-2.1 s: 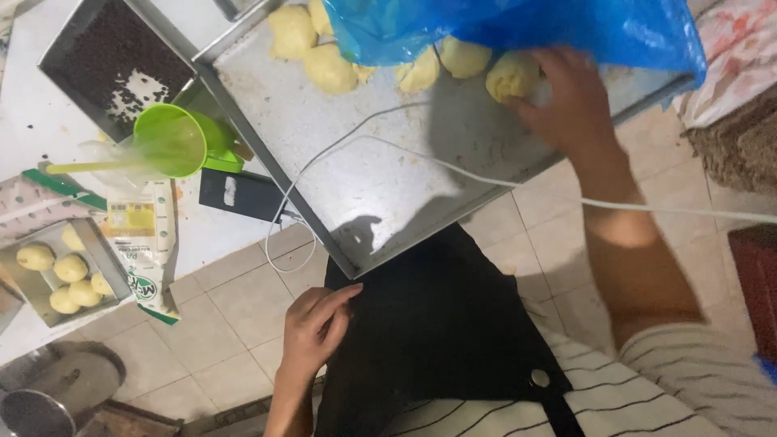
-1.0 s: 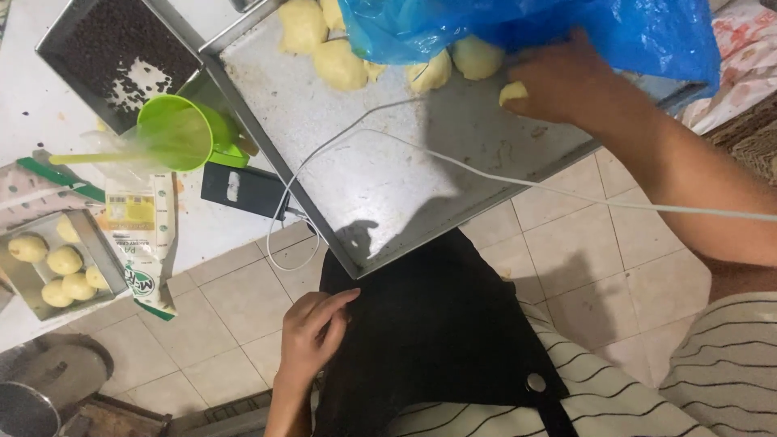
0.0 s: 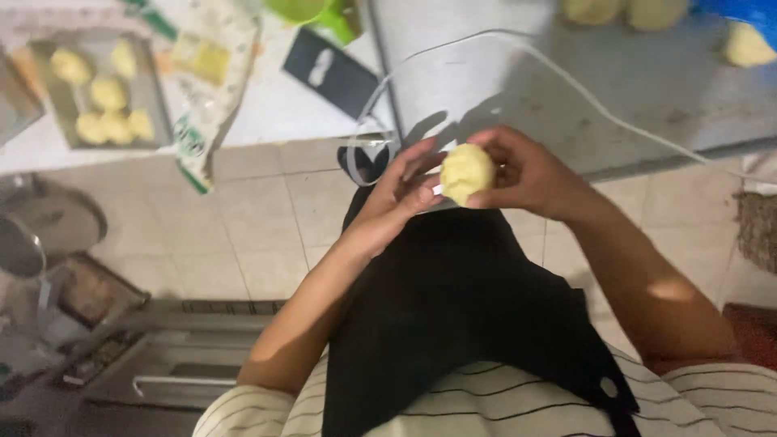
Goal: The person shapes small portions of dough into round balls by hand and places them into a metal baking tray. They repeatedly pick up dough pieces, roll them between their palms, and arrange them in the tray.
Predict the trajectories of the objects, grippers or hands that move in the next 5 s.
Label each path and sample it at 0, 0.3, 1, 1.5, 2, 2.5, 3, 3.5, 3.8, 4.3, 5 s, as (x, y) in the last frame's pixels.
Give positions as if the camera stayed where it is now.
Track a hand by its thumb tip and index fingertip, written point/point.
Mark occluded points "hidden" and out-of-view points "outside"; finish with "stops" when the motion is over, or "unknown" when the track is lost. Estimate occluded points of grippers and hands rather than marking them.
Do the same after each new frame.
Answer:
pale yellow dough ball: (466, 172) (340, 179) (146, 213) (127, 222) (141, 221) (160, 207) (143, 204) (148, 197) (84, 213) (80, 210) (100, 199)
left hand: (432, 191)/(432, 141) (327, 180)/(323, 155) (138, 199)/(144, 180) (74, 217)/(125, 198) (137, 205)/(143, 183) (146, 202)/(147, 186) (156, 196)/(150, 182) (159, 190)/(152, 175) (92, 208)/(92, 193) (45, 213)/(61, 163) (126, 190)/(130, 170)
right hand: (470, 208)/(466, 143) (346, 228)/(345, 151) (127, 223)/(119, 185) (137, 229)/(119, 194) (136, 243)/(118, 191) outside (106, 202)/(105, 163) (137, 203)/(126, 175) (79, 229)/(64, 187) (77, 226)/(85, 187) (10, 237)/(52, 185)

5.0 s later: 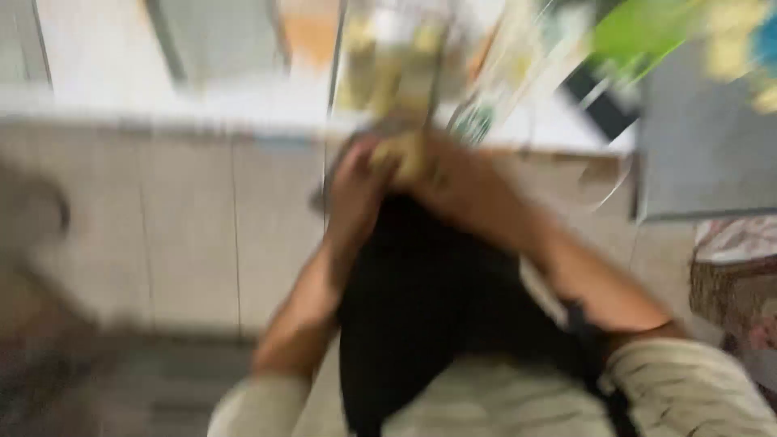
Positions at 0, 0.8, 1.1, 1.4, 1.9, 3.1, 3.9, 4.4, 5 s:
pale yellow dough ball: (401, 158) (439, 146) (440, 153) (428, 157) (426, 170) (428, 138) (425, 154) (352, 184) (407, 169)
white and green MERO piping bag with yellow label: (504, 73) (504, 73) (504, 73) (504, 73) (504, 73) (504, 73) (504, 73) (506, 86) (506, 101)
left hand: (393, 157)/(383, 140) (452, 155)/(430, 118) (435, 151)/(422, 124) (433, 158)/(416, 125) (423, 176)/(414, 142) (443, 127)/(453, 91) (435, 167)/(437, 153) (365, 195)/(354, 171) (411, 183)/(411, 175)
right hand: (377, 173)/(398, 130) (448, 125)/(438, 114) (444, 167)/(430, 117) (423, 147)/(417, 115) (440, 157)/(418, 128) (426, 135)/(405, 84) (467, 89)/(458, 94) (500, 131)/(461, 118) (473, 151)/(451, 123)

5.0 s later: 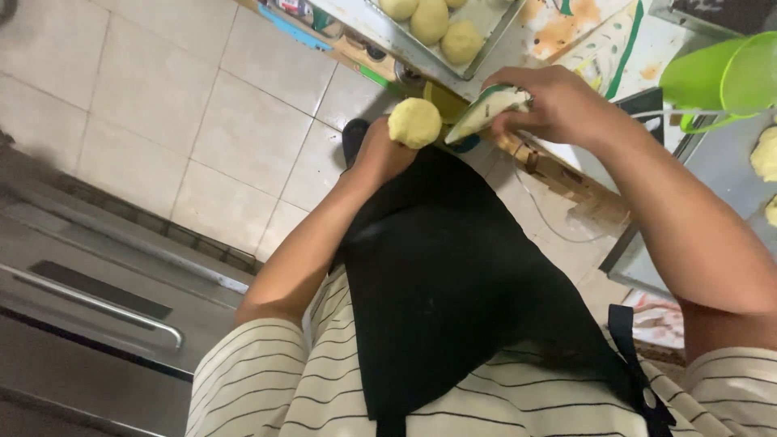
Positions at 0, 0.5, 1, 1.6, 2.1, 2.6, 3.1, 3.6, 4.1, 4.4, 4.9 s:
pale yellow dough ball: (414, 123) (434, 130) (432, 128) (432, 128) (430, 129) (420, 123) (392, 111) (441, 129) (430, 119) (462, 80) (445, 129)
white and green MERO piping bag with yellow label: (561, 85) (545, 85) (542, 85) (544, 79) (534, 83) (542, 78) (587, 71) (586, 49) stops
left hand: (411, 139)/(415, 131) (438, 146)/(438, 126) (426, 141)/(432, 133) (430, 142)/(435, 129) (429, 142)/(433, 129) (420, 141)/(420, 125) (406, 125)/(403, 110) (437, 146)/(438, 126) (458, 131)/(455, 130) (411, 123)/(456, 54) (444, 123)/(463, 83)
right hand: (495, 130)/(487, 88) (477, 125)/(471, 96) (474, 123)/(470, 105) (475, 111)/(470, 96) (461, 116)/(458, 92) (475, 110)/(460, 85) (500, 131)/(490, 90) (438, 178)/(441, 26) (451, 132)/(440, 25) (460, 73)/outside (425, 169)/(417, 26)

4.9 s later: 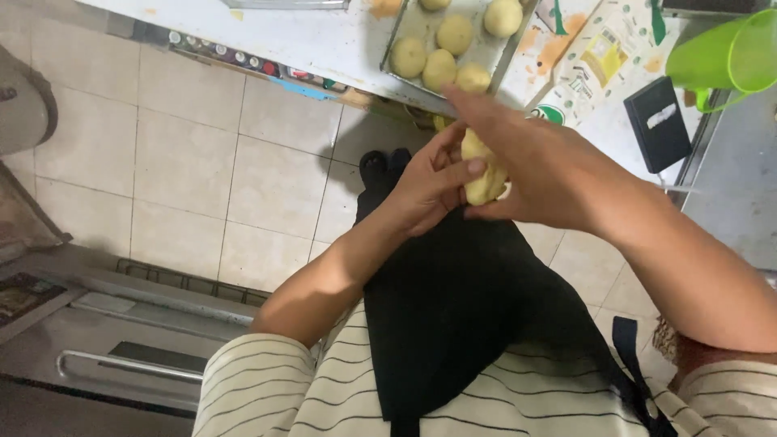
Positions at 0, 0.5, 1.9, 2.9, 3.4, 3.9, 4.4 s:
pale yellow dough ball: (482, 168) (455, 154) (446, 158) (448, 163) (449, 156) (455, 165) (450, 155)
left hand: (480, 163)/(487, 121) (458, 150)/(467, 133) (448, 155)/(459, 128) (428, 121)/(467, 126) (427, 116)/(472, 122) (433, 118)/(486, 111) (426, 115)/(477, 105)
right hand: (473, 208)/(443, 89) (465, 178)/(444, 108) (470, 204)/(447, 142) (451, 157)/(433, 145) (462, 161)/(449, 167) (464, 181)/(453, 172) (514, 168)/(488, 136)

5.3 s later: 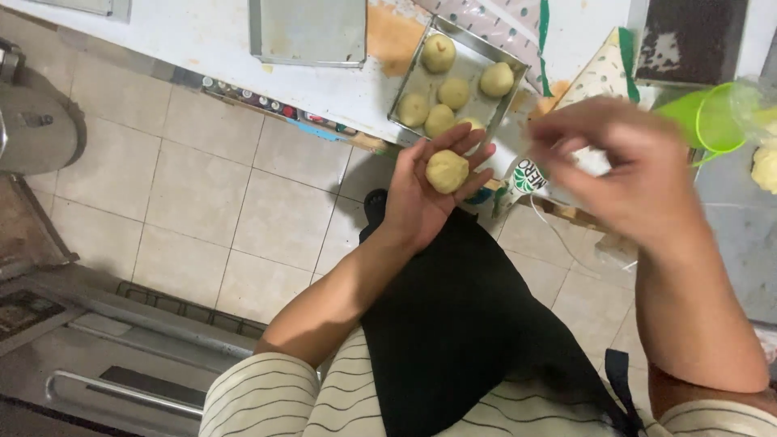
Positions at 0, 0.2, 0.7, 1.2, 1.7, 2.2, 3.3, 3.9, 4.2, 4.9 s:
pale yellow dough ball: (447, 171) (451, 173) (453, 179) (456, 189) (458, 190) (462, 176) (549, 88) (514, 146) (495, 163) (489, 167)
left hand: (424, 138)/(469, 128) (429, 140)/(473, 128) (435, 148)/(479, 136) (436, 149)/(482, 140) (445, 153)/(492, 146) (447, 150)/(483, 142) (535, 60)/(569, 41) (508, 118)/(524, 113) (488, 136)/(521, 129) (461, 136)/(492, 121)
right hand: (533, 151)/(537, 136) (478, 185)/(473, 164) (455, 181)/(450, 178) (463, 200)/(460, 194) (462, 206)/(455, 195) (480, 177)/(469, 182) (587, 85)/(571, 71) (544, 165)/(510, 151) (650, 416)/(727, 379) (535, 167)/(508, 169)

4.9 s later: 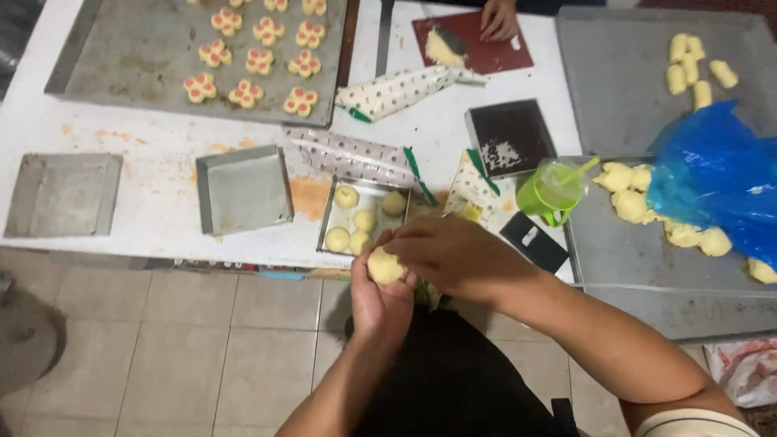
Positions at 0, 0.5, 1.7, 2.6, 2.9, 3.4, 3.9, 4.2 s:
pale yellow dough ball: (386, 265) (373, 268) (370, 269) (367, 273) (375, 275) (371, 270) (361, 272) (375, 272)
left hand: (367, 248)/(388, 231) (356, 257)/(380, 240) (345, 252)/(371, 223) (354, 250)/(382, 227) (364, 251)/(392, 234) (350, 248)/(377, 222) (349, 246)/(378, 224) (394, 264)/(385, 241)
right hand: (402, 256)/(388, 262) (409, 269)/(372, 244) (376, 276)/(357, 268) (386, 274)/(354, 277) (401, 278)/(364, 280) (373, 270)/(352, 266) (377, 266)/(350, 282) (385, 275)/(367, 275)

